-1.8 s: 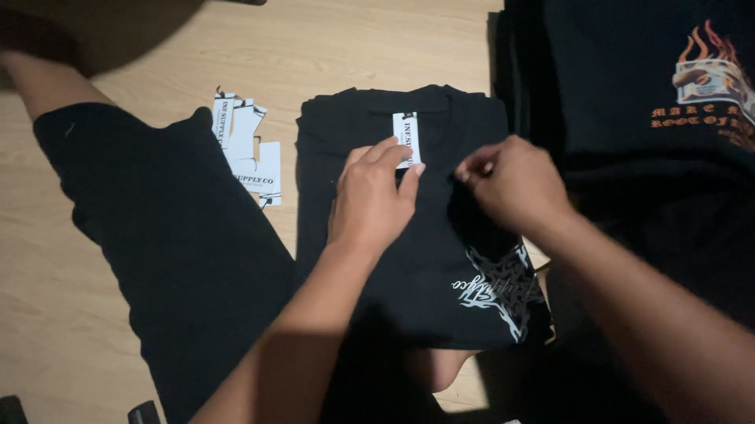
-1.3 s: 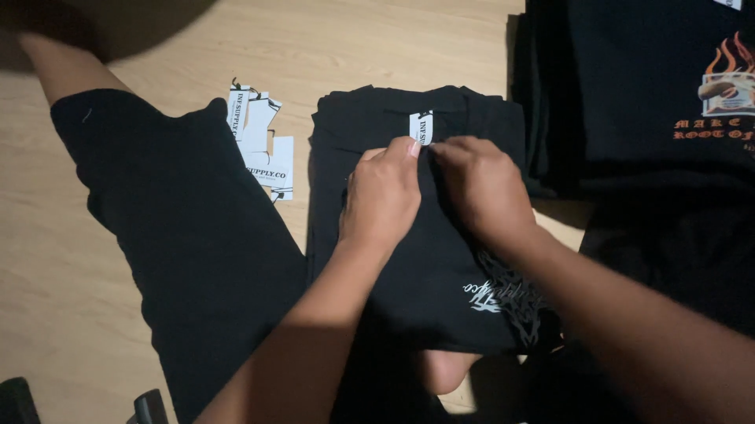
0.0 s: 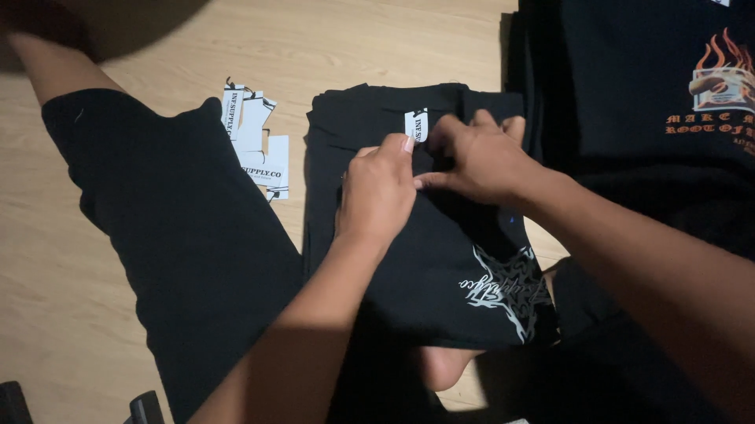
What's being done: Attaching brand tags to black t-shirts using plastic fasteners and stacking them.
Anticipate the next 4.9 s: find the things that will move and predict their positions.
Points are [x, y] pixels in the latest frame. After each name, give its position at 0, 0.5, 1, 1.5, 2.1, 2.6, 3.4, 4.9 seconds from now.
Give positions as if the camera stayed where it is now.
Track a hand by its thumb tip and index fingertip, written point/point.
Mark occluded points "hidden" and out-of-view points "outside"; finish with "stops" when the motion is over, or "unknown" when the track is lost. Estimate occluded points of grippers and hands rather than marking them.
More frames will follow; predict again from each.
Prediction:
left hand: [399, 142]/[408, 154] [398, 141]/[407, 154] [403, 145]/[407, 152] [424, 161]/[417, 149] [422, 158]/[418, 150] [430, 178]/[414, 146] [425, 178]/[416, 136] [419, 178]/[420, 136]
right hand: [420, 184]/[438, 151] [434, 179]/[443, 159] [434, 179]/[434, 164] [436, 166]/[442, 154] [429, 167]/[432, 164] [456, 185]/[455, 142] [444, 188]/[432, 131] [437, 171]/[436, 155]

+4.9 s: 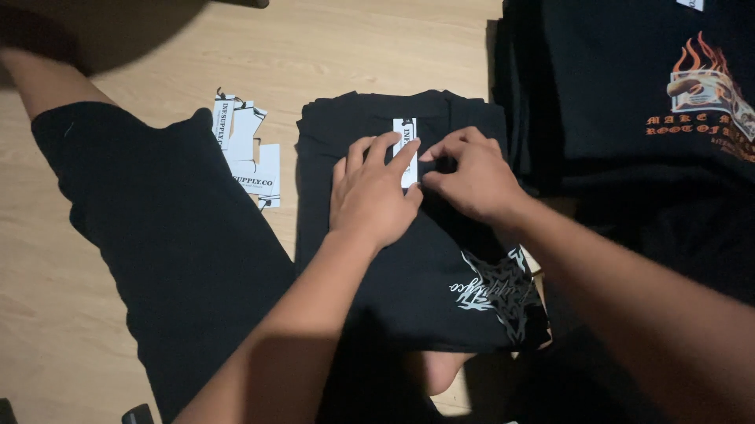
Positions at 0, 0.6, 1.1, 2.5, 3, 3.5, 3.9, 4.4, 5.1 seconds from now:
left hand: [412, 187]/[412, 146] [421, 182]/[410, 123] [423, 171]/[395, 136] [321, 147]/[319, 136] [349, 154]/[328, 130] [370, 153]/[348, 129] [415, 193]/[402, 159] [408, 200]/[403, 162] [407, 190]/[407, 150]
right hand: [430, 179]/[428, 163] [440, 173]/[460, 124] [441, 179]/[465, 142] [440, 178]/[467, 142] [439, 178]/[466, 142] [443, 180]/[468, 143] [443, 191]/[425, 140] [433, 195]/[414, 140] [443, 212]/[424, 154]

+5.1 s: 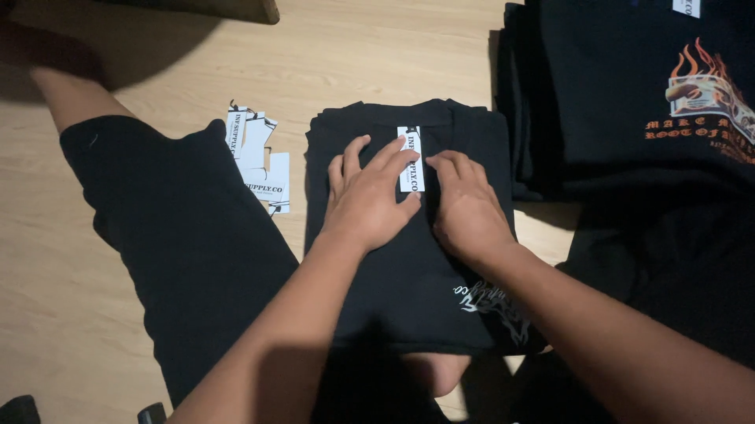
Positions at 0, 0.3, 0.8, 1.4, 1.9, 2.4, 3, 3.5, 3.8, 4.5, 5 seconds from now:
left hand: [412, 197]/[412, 159] [413, 199]/[412, 160] [420, 199]/[413, 160] [375, 151]/[344, 134] [370, 157]/[345, 144] [371, 158]/[344, 146] [373, 159]/[344, 147] [373, 161]/[344, 148] [373, 161]/[344, 148] [379, 168]/[350, 143] [421, 198]/[403, 156]
right hand: [448, 219]/[429, 163] [449, 210]/[435, 170] [450, 200]/[432, 147] [445, 196]/[455, 156] [445, 195]/[454, 155] [447, 195]/[454, 156] [446, 196]/[454, 157] [445, 197]/[454, 158] stops

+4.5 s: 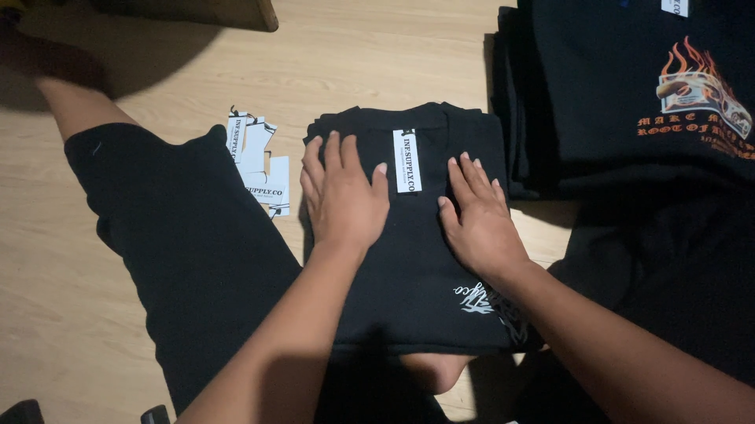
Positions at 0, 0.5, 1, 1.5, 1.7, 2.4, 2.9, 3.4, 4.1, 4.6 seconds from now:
left hand: [377, 170]/[348, 146] [420, 198]/[401, 157] [414, 193]/[399, 157] [414, 195]/[399, 157] [415, 193]/[400, 156] [412, 196]/[398, 157] [409, 200]/[399, 159] [340, 162]/[323, 144] [324, 171]/[304, 168] [326, 171]/[298, 164]
right hand: [443, 199]/[451, 161] [443, 202]/[451, 163] [444, 208]/[422, 142] [435, 207]/[418, 144] [428, 199]/[415, 152] [432, 205]/[416, 158] [437, 210]/[425, 175] [462, 186]/[493, 161] [458, 203]/[467, 177] [469, 210]/[486, 171]

